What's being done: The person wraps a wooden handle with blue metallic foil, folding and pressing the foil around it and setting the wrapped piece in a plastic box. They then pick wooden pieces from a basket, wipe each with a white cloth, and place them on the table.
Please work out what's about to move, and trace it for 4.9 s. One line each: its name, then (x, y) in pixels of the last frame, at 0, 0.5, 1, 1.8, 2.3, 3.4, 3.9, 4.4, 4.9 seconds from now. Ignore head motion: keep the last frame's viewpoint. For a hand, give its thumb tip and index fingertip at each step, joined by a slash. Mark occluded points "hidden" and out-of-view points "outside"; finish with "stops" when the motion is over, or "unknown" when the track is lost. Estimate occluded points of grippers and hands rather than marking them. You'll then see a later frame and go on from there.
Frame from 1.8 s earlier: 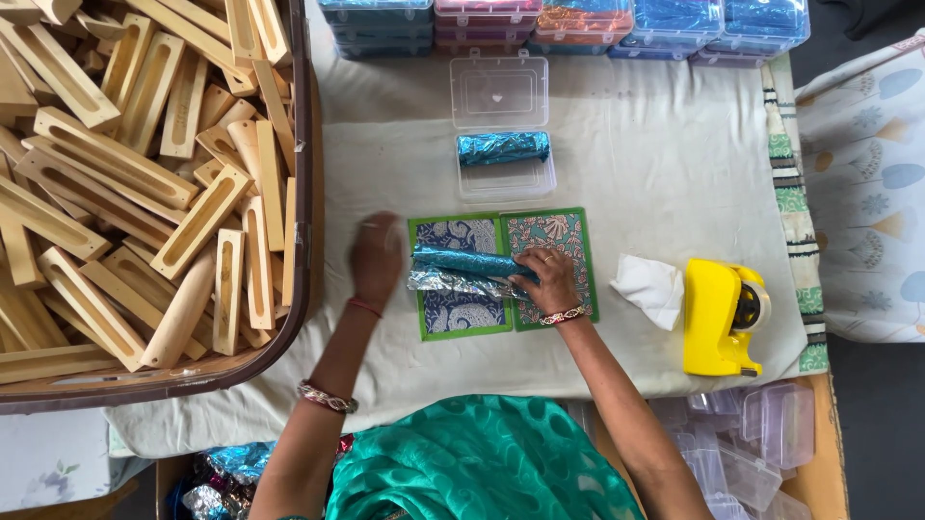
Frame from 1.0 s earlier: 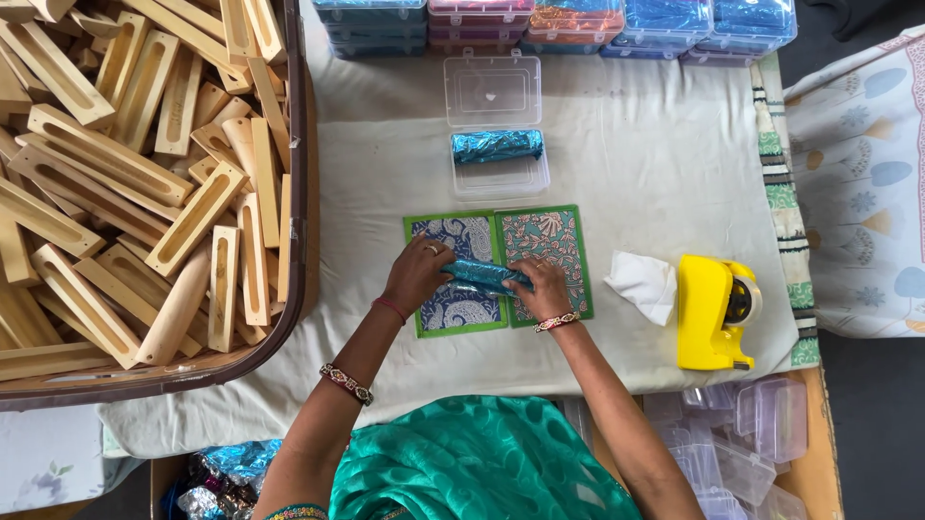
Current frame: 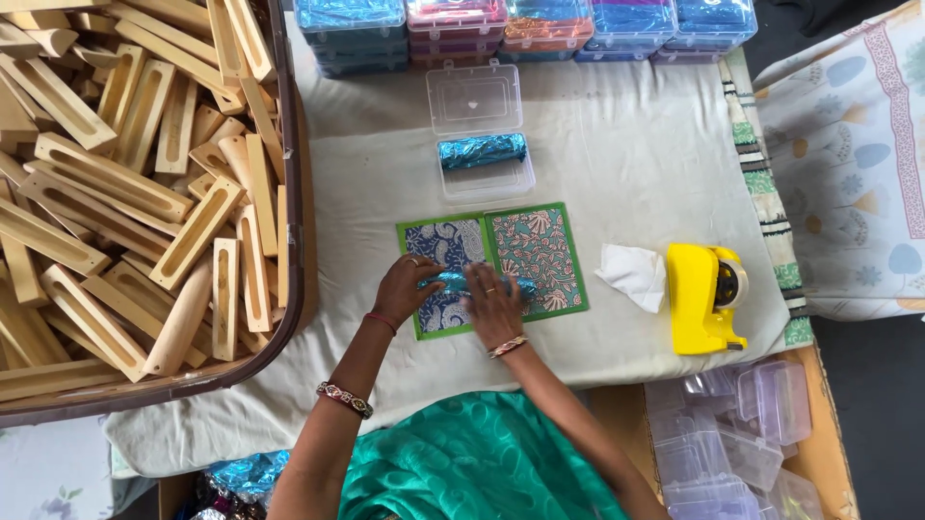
blue foil-wrapped wooden handle: (474, 285) (471, 285) (473, 287) (486, 288) (496, 171) (489, 173) stops
left hand: (443, 287)/(444, 269) (430, 292)/(433, 271) (441, 277)/(431, 276) (445, 282)/(432, 284) (451, 180)/(447, 169) (452, 180)/(448, 175) (444, 186)/(445, 180) (443, 177)/(442, 169) (450, 179)/(443, 183)
right hand: (460, 299)/(467, 266) (508, 299)/(504, 270) (508, 300)/(502, 272) (521, 298)/(527, 280) (539, 169)/(544, 158) (529, 174)/(530, 164) (528, 172)/(528, 161) (522, 171)/(529, 159) (519, 172)/(528, 162)

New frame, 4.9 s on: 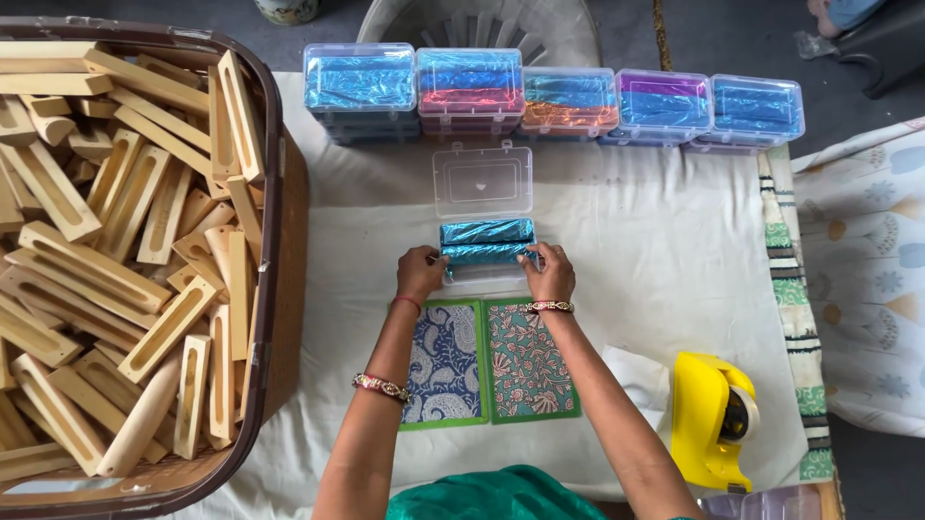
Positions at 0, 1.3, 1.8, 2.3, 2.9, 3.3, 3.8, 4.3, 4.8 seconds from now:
left hand: (448, 257)/(442, 258) (458, 266)/(439, 230) (438, 249)/(438, 237) (443, 263)/(440, 251) (445, 252)/(440, 244) (460, 252)/(449, 220) (466, 260)/(455, 228) stops
right hand: (521, 256)/(530, 247) (514, 262)/(536, 223) (524, 245)/(534, 237) (499, 260)/(516, 230) (520, 261)/(522, 246) (513, 255)/(523, 230) (518, 255)/(523, 230) (480, 256)/(487, 227) (471, 244)/(479, 218)

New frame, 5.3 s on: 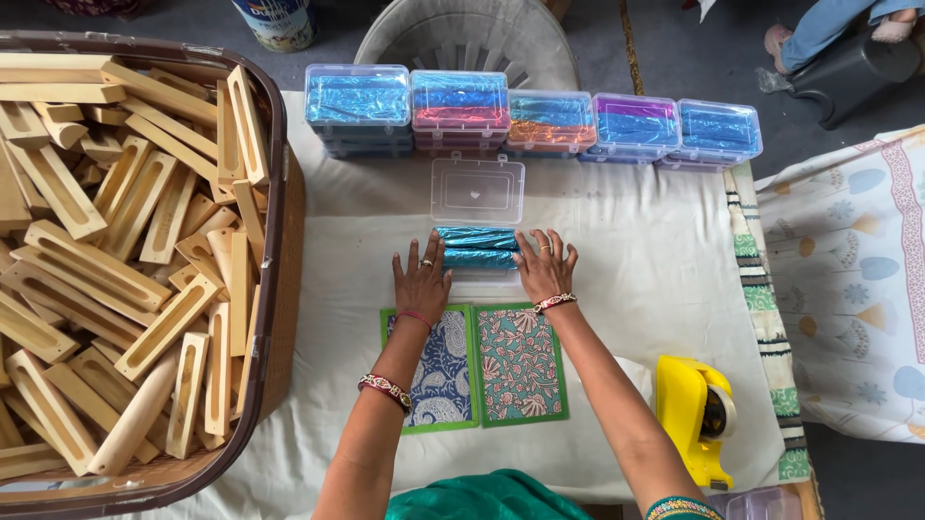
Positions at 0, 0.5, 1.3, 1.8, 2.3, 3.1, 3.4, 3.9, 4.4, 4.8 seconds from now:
grooved wooden handle: (166, 328) (166, 328) (166, 328) (166, 328) (184, 316) (86, 243) (98, 273) (86, 347) (486, 371) (451, 334)
grooved wooden handle: hidden hidden hidden hidden hidden hidden (92, 223) (106, 270) (522, 349) (538, 345)
white cloth: (637, 386) (637, 386) (601, 368) (601, 367) (598, 364) (603, 371) (604, 372) (608, 380) (615, 380) (624, 379)
left hand: (449, 271)/(441, 238) (452, 279)/(446, 249) (347, 447)/(341, 465) (155, 405)/(124, 381) (190, 351)/(158, 326) (129, 263)/(59, 212) (139, 259)/(102, 252) (91, 321)/(83, 285) (519, 367)/(518, 349) (456, 350)/(446, 334)
right hand: (514, 256)/(518, 234) (516, 277)/(524, 256) (597, 359)/(606, 348) (574, 366)/(602, 348) (578, 363)/(601, 349) (580, 369)/(600, 356) (578, 369)/(599, 354) (582, 376)/(602, 361) stops

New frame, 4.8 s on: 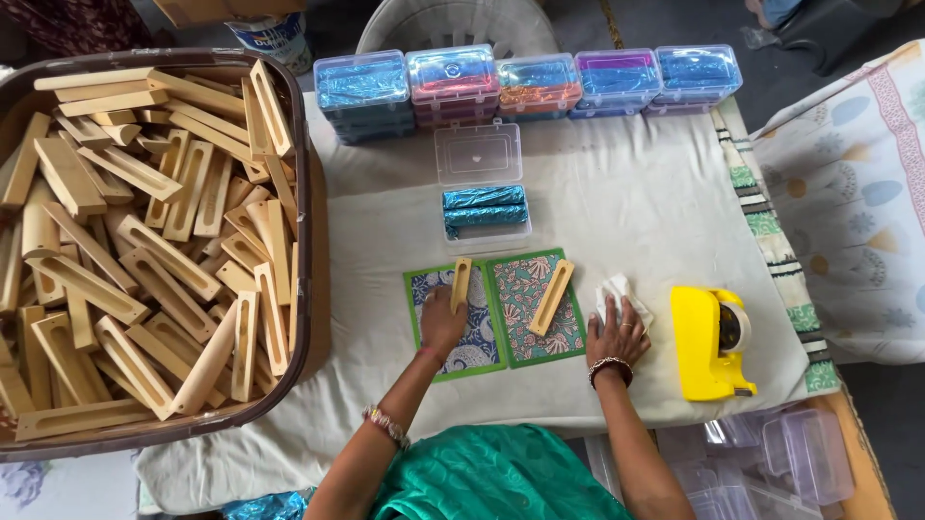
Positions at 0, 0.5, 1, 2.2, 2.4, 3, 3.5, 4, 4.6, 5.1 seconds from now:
grooved wooden handle: (460, 290) (460, 318) (455, 324) (451, 312) (449, 315) (437, 311) (436, 314) (431, 315) (428, 321) (433, 329)
white cloth: (622, 303) (609, 298) (466, 328) (448, 333) (444, 316) (436, 339) (440, 310) (437, 270) (432, 278) (472, 288)
left hand: (466, 304)/(455, 291) (456, 349)/(443, 336) (446, 359)/(438, 348) (444, 351)/(447, 345) (445, 350)/(451, 349) (426, 344)/(438, 339) (425, 342)/(438, 336) (424, 340)/(436, 337) (423, 338)/(440, 344) (438, 348)/(433, 336)
right hand: (592, 319)/(610, 298) (608, 310)/(611, 290) (476, 316)/(470, 310) (471, 345)/(452, 332) (463, 318)/(442, 313) (455, 360)/(431, 345) (457, 335)/(433, 316) (455, 287)/(432, 274) (452, 296)/(428, 281) (482, 291)/(475, 282)

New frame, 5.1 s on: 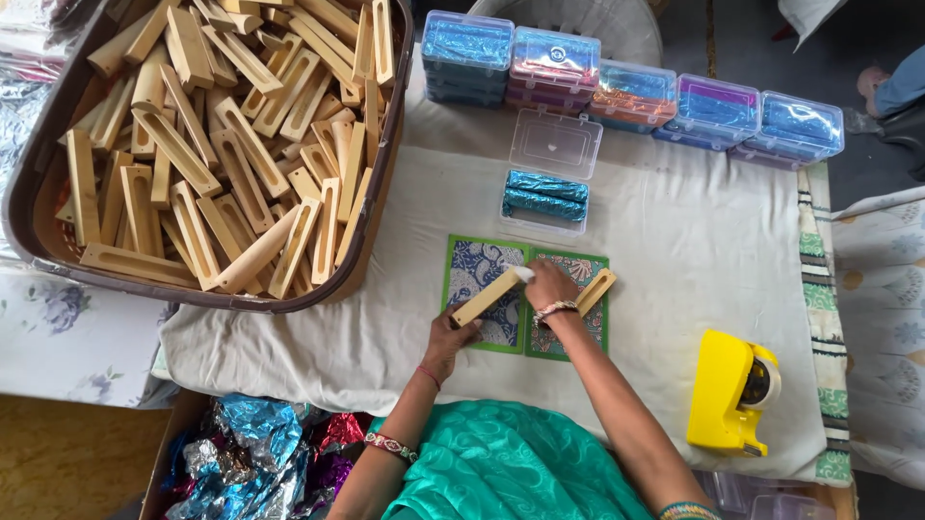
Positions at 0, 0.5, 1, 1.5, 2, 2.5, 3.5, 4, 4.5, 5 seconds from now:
grooved wooden handle: (486, 296) (486, 296) (491, 290) (489, 294) (488, 290) (455, 300) (480, 296) stops
white cloth: (523, 273) (506, 274) (477, 300) (523, 294) (503, 290) (469, 294) (497, 286) (499, 281) (477, 302) (503, 278)
left hand: (477, 319)/(473, 307) (479, 316)/(466, 296) (476, 311)/(462, 270) (487, 301)/(470, 265) (488, 301)/(474, 263) (428, 297)/(430, 295) (472, 323)/(453, 284) stops
right hand: (533, 279)/(527, 269) (514, 296)/(501, 273) (493, 312)/(473, 289) (528, 283)/(521, 270) (507, 271)/(508, 266) (473, 314)/(468, 286) (505, 294)/(498, 286) (501, 286)/(496, 279) (475, 313)/(466, 299) (499, 291)/(493, 274)

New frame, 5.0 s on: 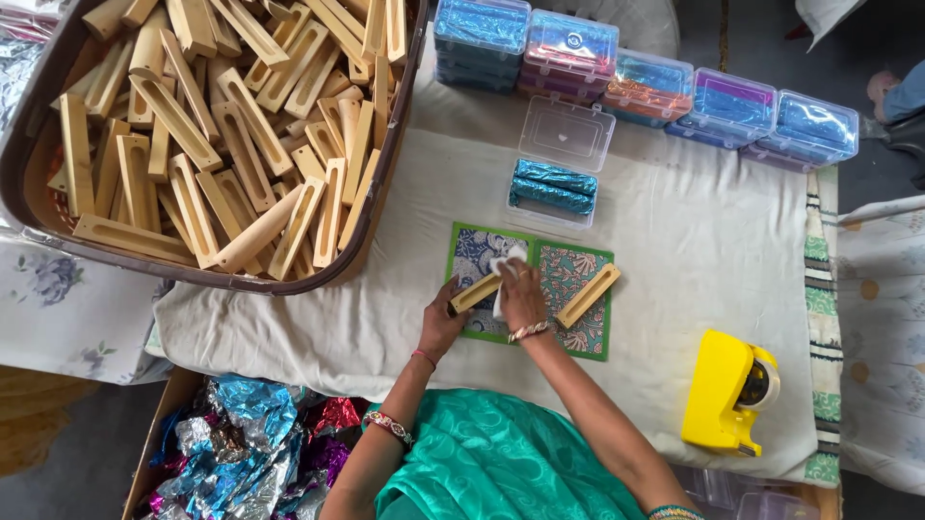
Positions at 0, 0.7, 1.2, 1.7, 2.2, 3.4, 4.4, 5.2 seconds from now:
white cloth: (507, 269) (481, 289) (509, 300) (526, 281) (528, 286) (497, 276) (505, 291) (487, 305)
left hand: (472, 312)/(456, 274) (465, 313)/(458, 276) (469, 309)/(458, 276) (471, 311)/(469, 285) (461, 287)/(482, 296) (466, 290)/(482, 307) (462, 289)/(485, 297) (475, 292)/(482, 308)
right hand: (503, 282)/(497, 265) (474, 308)/(470, 300) (514, 296)/(505, 281) (521, 288)/(516, 274) (531, 279)/(536, 262) (493, 302)/(483, 284) (495, 307)/(494, 288) (485, 328)/(479, 310)

